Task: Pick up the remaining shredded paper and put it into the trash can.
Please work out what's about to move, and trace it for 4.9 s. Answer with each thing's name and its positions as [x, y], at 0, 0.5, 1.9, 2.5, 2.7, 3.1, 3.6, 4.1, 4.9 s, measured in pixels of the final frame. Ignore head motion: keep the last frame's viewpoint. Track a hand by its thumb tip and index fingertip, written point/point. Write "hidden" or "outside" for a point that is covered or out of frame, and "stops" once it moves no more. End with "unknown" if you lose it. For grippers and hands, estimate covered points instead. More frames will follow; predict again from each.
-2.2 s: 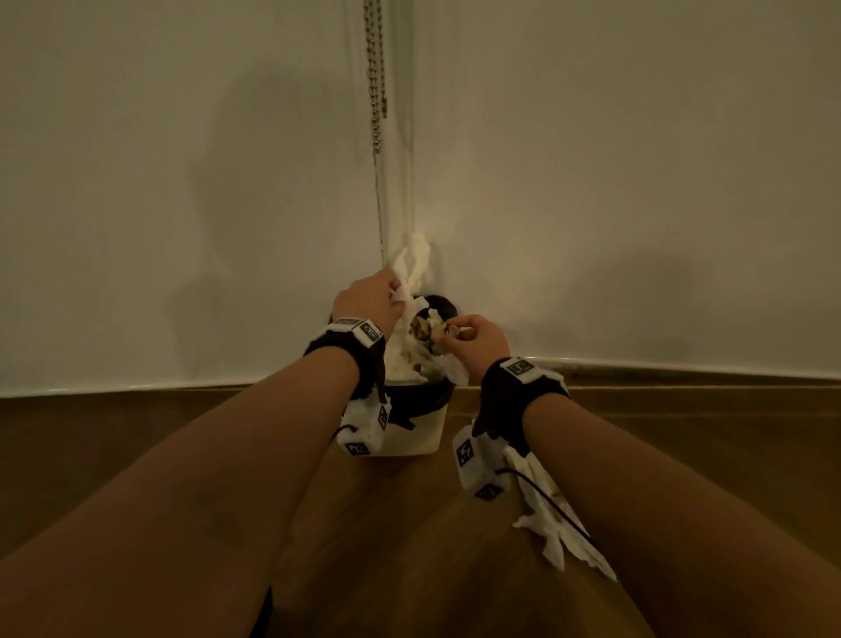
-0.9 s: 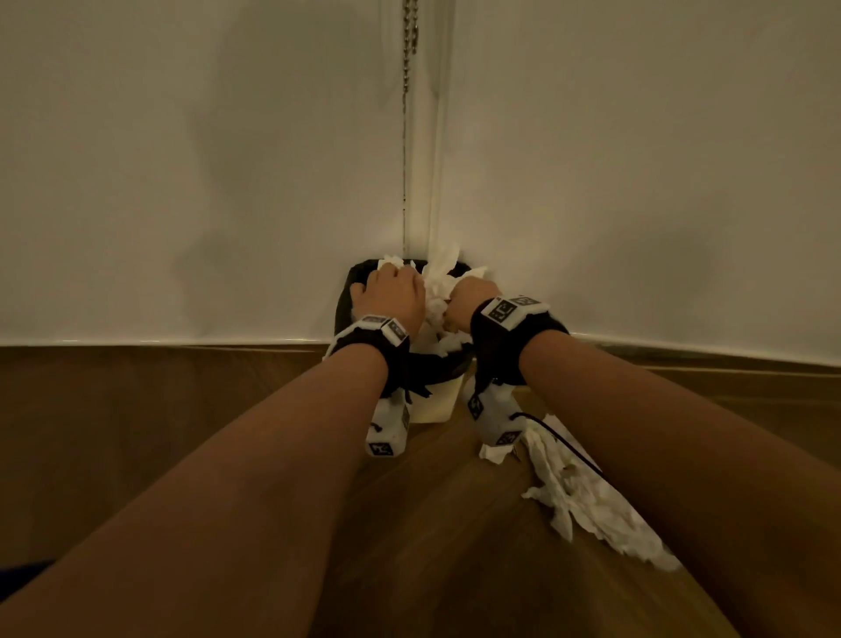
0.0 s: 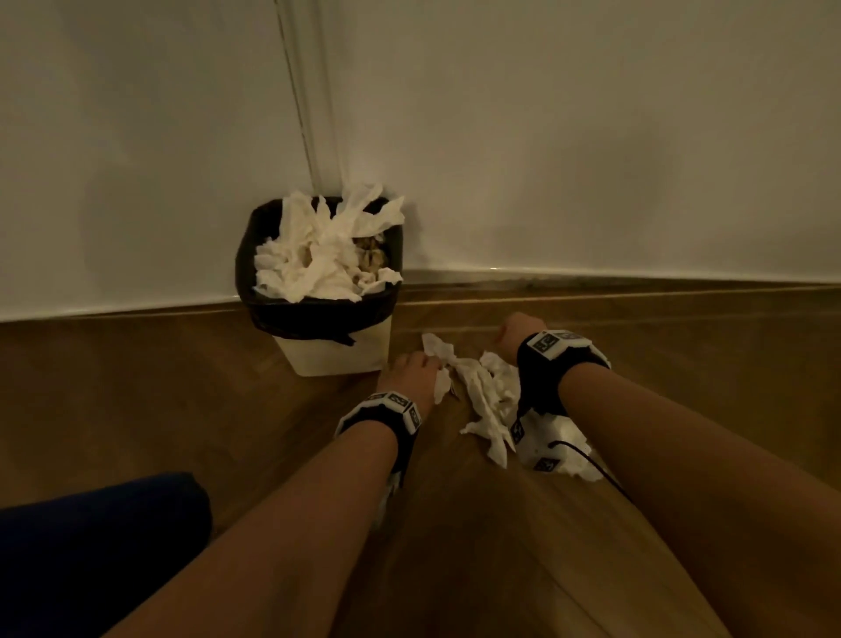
torn white tissue piece: hidden [544, 367] [529, 341] [488, 279] [430, 241] [345, 188] [356, 217] stops
small stained paper scrap: hidden [446, 356] [441, 359] [407, 305] [329, 204] [248, 179] hidden hidden hidden
left hand: [427, 389]/[437, 362] [452, 387]/[443, 333] [431, 355]/[439, 351] [391, 296]/[402, 263] [297, 209]/[319, 183] [224, 180]/[232, 169] [257, 227]/[263, 226] [322, 266]/[313, 277] [296, 266]/[295, 249]
right hand: [496, 352]/[497, 357] [472, 401]/[462, 367] [555, 335]/[548, 326] [515, 292]/[512, 273] [453, 256]/[455, 230] [360, 195]/[360, 180] [357, 258]/[361, 237] [324, 287]/[331, 267] [348, 271]/[341, 251]

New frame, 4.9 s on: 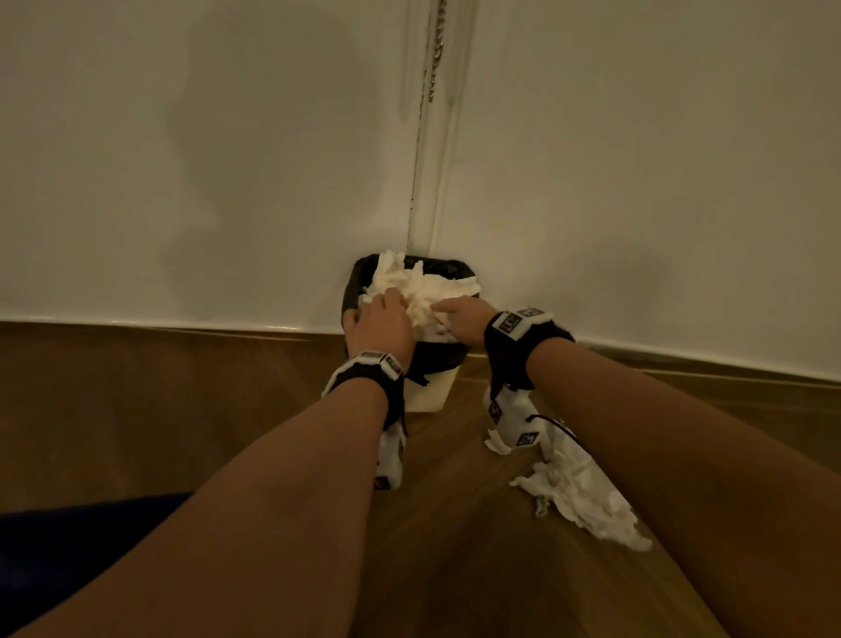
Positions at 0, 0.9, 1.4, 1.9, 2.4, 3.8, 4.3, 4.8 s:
small white paper wad: [497, 443] [506, 442] [490, 435] [493, 452] [504, 444] [481, 344] [396, 270] [390, 266]
long crumpled white tissue: hidden hidden [608, 431] [606, 429] [589, 431] [598, 358] [499, 275] [452, 284]
left hand: [399, 313]/[397, 299] [510, 452]/[513, 447] [495, 462]/[514, 443] [499, 464]/[500, 459] [523, 447]/[507, 453] [488, 354]/[499, 328] [404, 274]/[408, 256] [385, 272]/[383, 267]
right hand: [442, 322]/[433, 304] [610, 426]/[598, 421] [597, 458]/[583, 441] [570, 475]/[574, 455] [602, 438]/[610, 430] [623, 330]/[595, 333] [525, 246]/[513, 232] [464, 263]/[453, 263]

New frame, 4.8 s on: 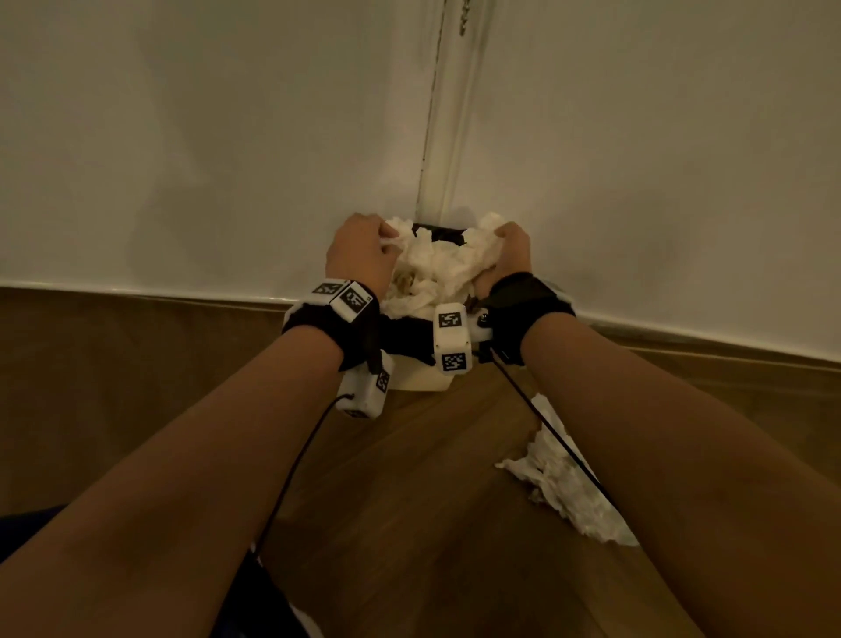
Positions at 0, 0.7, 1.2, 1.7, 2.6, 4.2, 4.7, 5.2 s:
long crumpled white tissue: [467, 257] [449, 261] [442, 273] [435, 286] hidden hidden hidden hidden
narrow white tissue piece: hidden hidden hidden hidden hidden [686, 430] [657, 427] [657, 417]
folded white tissue piece: hidden hidden hidden hidden hidden [546, 399] [537, 378] [560, 336]
twisted white paper shreds: hidden hidden hidden hidden [598, 500] [558, 453] [523, 453] [523, 453]
left hand: [392, 241]/[390, 235] [417, 289]/[410, 252] unknown
right hand: [482, 232]/[468, 232] [421, 296]/[432, 263] unknown

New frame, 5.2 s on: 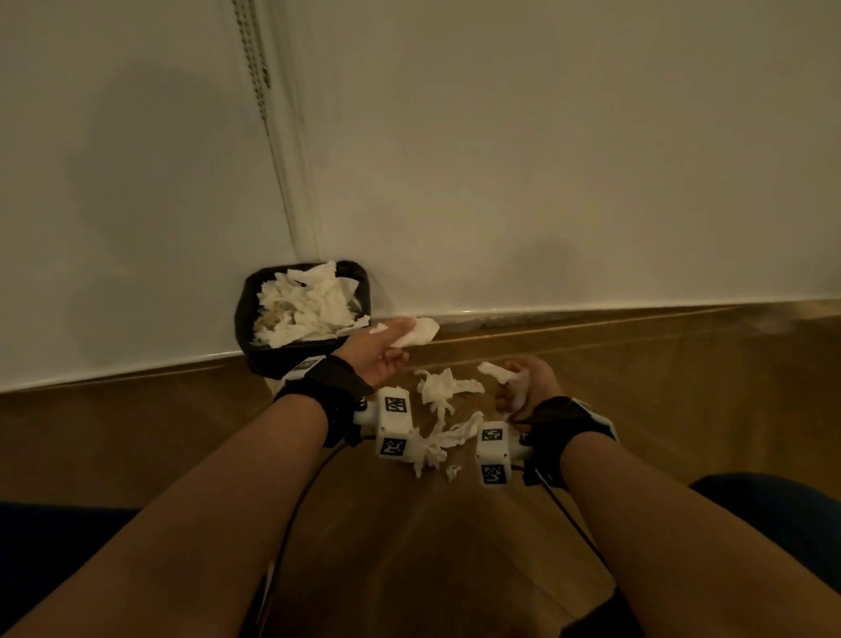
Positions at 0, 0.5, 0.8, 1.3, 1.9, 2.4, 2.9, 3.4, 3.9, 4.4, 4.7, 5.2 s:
narrow white tissue piece: [505, 378] [400, 303] [370, 269] [347, 251] hidden hidden hidden hidden hidden hidden hidden hidden
folded white tissue piece: [413, 332] [289, 273] [268, 270] [316, 267] [318, 272] hidden hidden hidden hidden hidden hidden hidden
twisted white paper shreds: [436, 442] [436, 442] [436, 442] [436, 442] [436, 442] [436, 442] [436, 442] [448, 442] [432, 430] [401, 454] [387, 437] [368, 385]
tiny grayish paper scrap: [452, 472] [452, 472] [452, 472] [452, 472] [452, 472] [452, 472] [452, 472] [452, 472] [452, 472] [453, 470] [433, 436] [394, 370]
left hand: [406, 320]/[411, 324] [298, 294]/[308, 278] [250, 271]/[253, 279] [305, 269]/[306, 267] [319, 290]/[314, 277] [304, 267]/[311, 268] [409, 386]/[415, 385] [431, 471]/[442, 428] [411, 453]/[415, 449] [388, 447]/[395, 450] [382, 422]/[391, 424] [374, 385]/[372, 373]
right hand: [511, 364]/[506, 370] [401, 308]/[394, 295] [354, 273]/[369, 270] [341, 269]/[345, 270] [322, 299]/[322, 288] [391, 288]/[384, 261] [466, 382]/[467, 373] [467, 434]/[475, 430] [476, 434]/[482, 424] [449, 476]/[452, 473] [456, 459]/[456, 461] [439, 387]/[435, 383]

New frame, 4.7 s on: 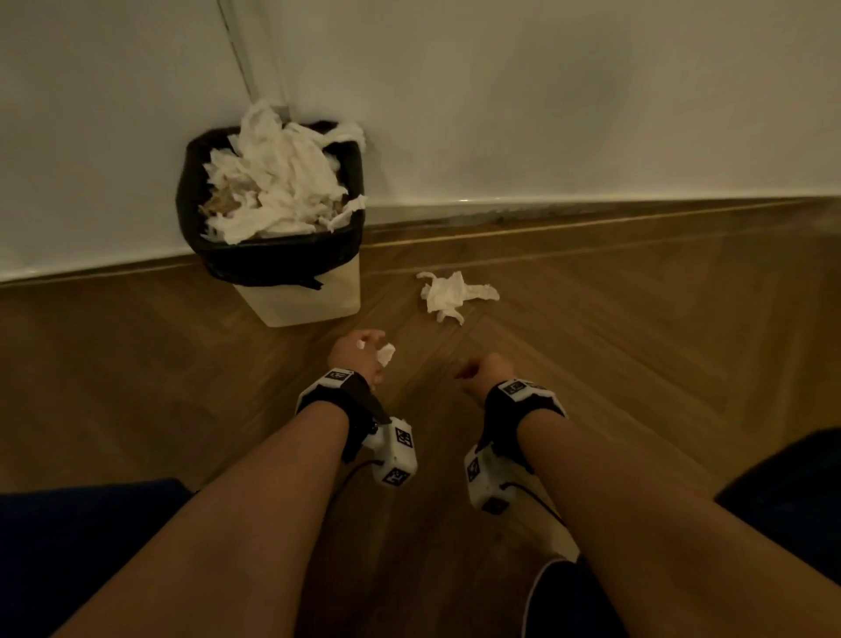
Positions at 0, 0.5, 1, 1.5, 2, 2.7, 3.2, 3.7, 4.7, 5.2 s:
twisted white paper shreds: [381, 353] [355, 296] [230, 127] [221, 158] [230, 183] hidden hidden hidden hidden hidden
tiny grayish paper scrap: [435, 355] [390, 279] [316, 157] hidden hidden hidden hidden hidden hidden hidden
ragged flat white tissue: [449, 293] [449, 293] [449, 293] [449, 293] [449, 293] [449, 293] [449, 293] [439, 297] [462, 274] [298, 111]
left hand: [375, 337]/[385, 338] [363, 297]/[360, 280] [223, 130]/[222, 123] [242, 211]/[247, 195] [263, 221]/[254, 246] [417, 370]/[423, 365] [451, 438]/[448, 422] [452, 434]/[449, 433] [373, 299]/[380, 303] [227, 122]/[236, 135]
right hand: [460, 377]/[459, 378] [446, 300]/[440, 294] [304, 166]/[316, 166] [315, 214]/[315, 219] [354, 191]/[330, 204] [480, 335]/[471, 334] [477, 352]/[470, 346] [447, 308]/[451, 281] [464, 260]/[449, 256] [286, 108]/[284, 123]

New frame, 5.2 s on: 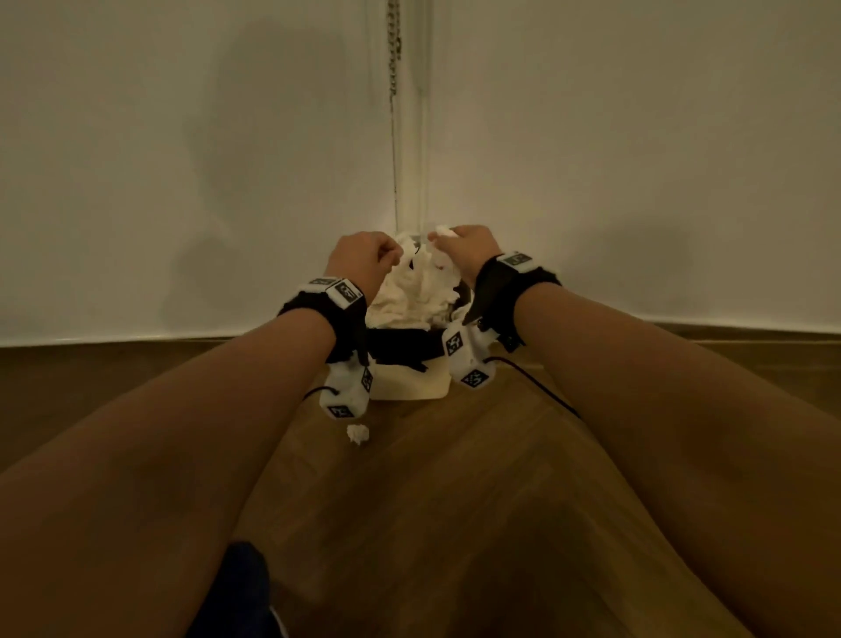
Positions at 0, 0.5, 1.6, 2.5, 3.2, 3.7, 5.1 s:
ragged flat white tissue: [443, 242] [427, 279] [425, 279] hidden hidden hidden hidden
small white paper ball: [357, 434] [357, 434] hidden [374, 439] [445, 462] [439, 461] [371, 278]
left hand: [396, 247]/[397, 254] [381, 286]/[383, 291] [375, 308]/[385, 279] [378, 441]/[372, 429] [452, 460]/[441, 464] [436, 459]/[441, 458] [378, 276]/[384, 272]
right hand: [433, 239]/[428, 247] [425, 299]/[424, 287] [442, 300]/[436, 289] [518, 511]/[529, 510] [527, 529]/[535, 532] [553, 537]/[549, 538] [426, 278]/[439, 298]

